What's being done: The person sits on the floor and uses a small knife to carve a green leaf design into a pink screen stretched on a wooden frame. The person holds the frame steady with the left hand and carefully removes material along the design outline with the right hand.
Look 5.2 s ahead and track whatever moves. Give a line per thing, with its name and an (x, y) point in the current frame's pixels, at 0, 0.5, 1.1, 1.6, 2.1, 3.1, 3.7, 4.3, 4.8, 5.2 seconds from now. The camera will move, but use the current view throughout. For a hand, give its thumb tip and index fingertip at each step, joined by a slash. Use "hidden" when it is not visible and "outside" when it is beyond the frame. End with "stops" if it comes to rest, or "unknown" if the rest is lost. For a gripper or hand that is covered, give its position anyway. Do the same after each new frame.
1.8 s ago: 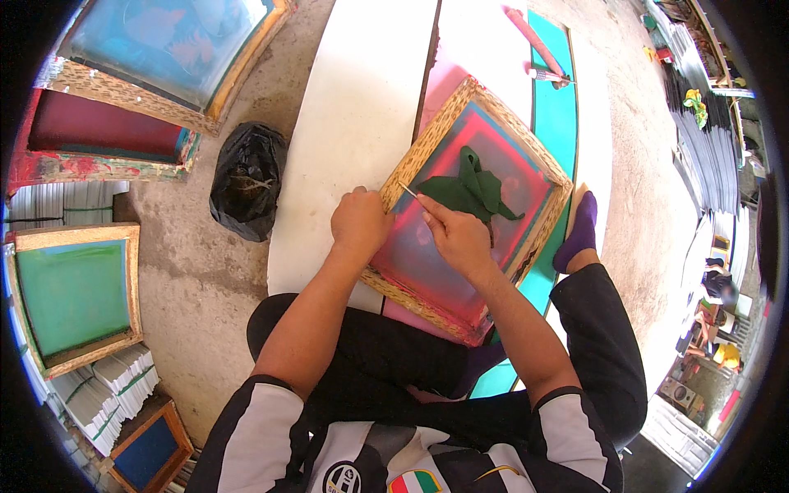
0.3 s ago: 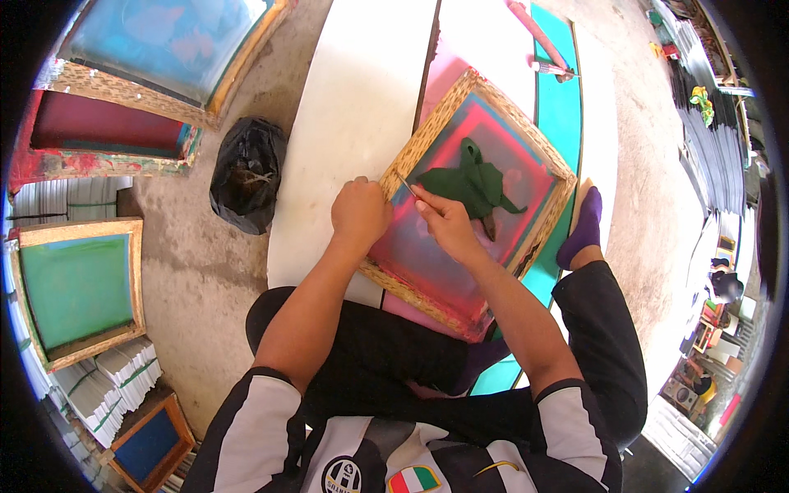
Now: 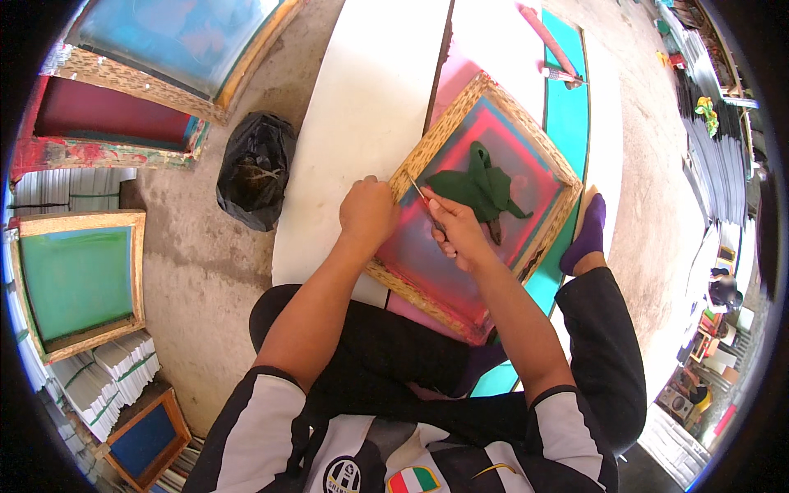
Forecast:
right hand: (430, 205)/(421, 194) (428, 195)/(418, 187) (433, 220)/(429, 200) (432, 219)/(430, 198) (431, 213)/(427, 192) (432, 205)/(423, 200) (430, 221)/(425, 200) (427, 222)/(423, 202) (430, 214)/(424, 200) (435, 220)/(432, 200)

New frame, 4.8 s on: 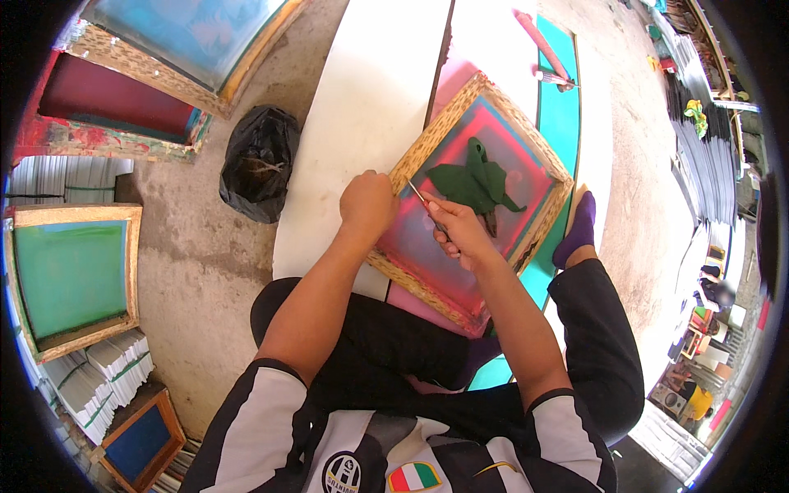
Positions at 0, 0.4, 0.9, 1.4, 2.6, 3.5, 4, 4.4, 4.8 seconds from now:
small knife: (423, 201) (423, 193) (421, 192) (423, 196) (421, 195) (421, 200) (420, 203) (418, 204) (423, 180)

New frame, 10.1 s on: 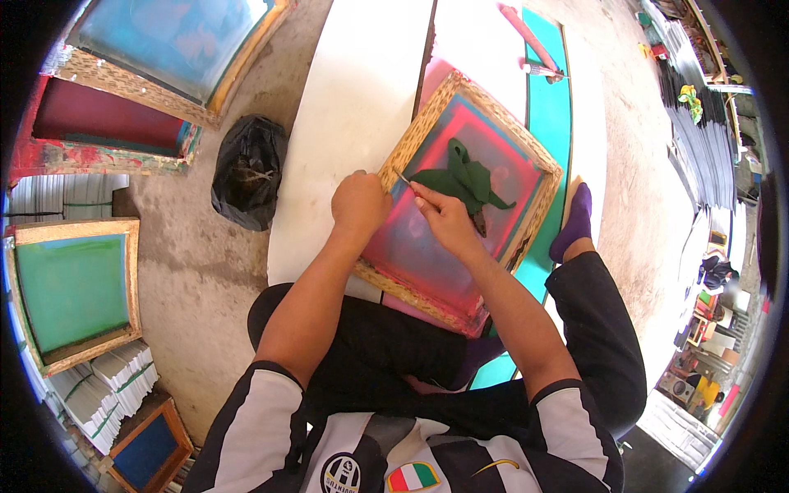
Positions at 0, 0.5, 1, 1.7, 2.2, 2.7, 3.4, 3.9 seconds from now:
right hand: (417, 198)/(411, 181) (419, 196)/(415, 180) (424, 201)/(418, 183) (424, 201)/(415, 184) (415, 203)/(414, 186) (420, 213)/(416, 194) (417, 212)/(410, 198) (418, 205)/(416, 188)

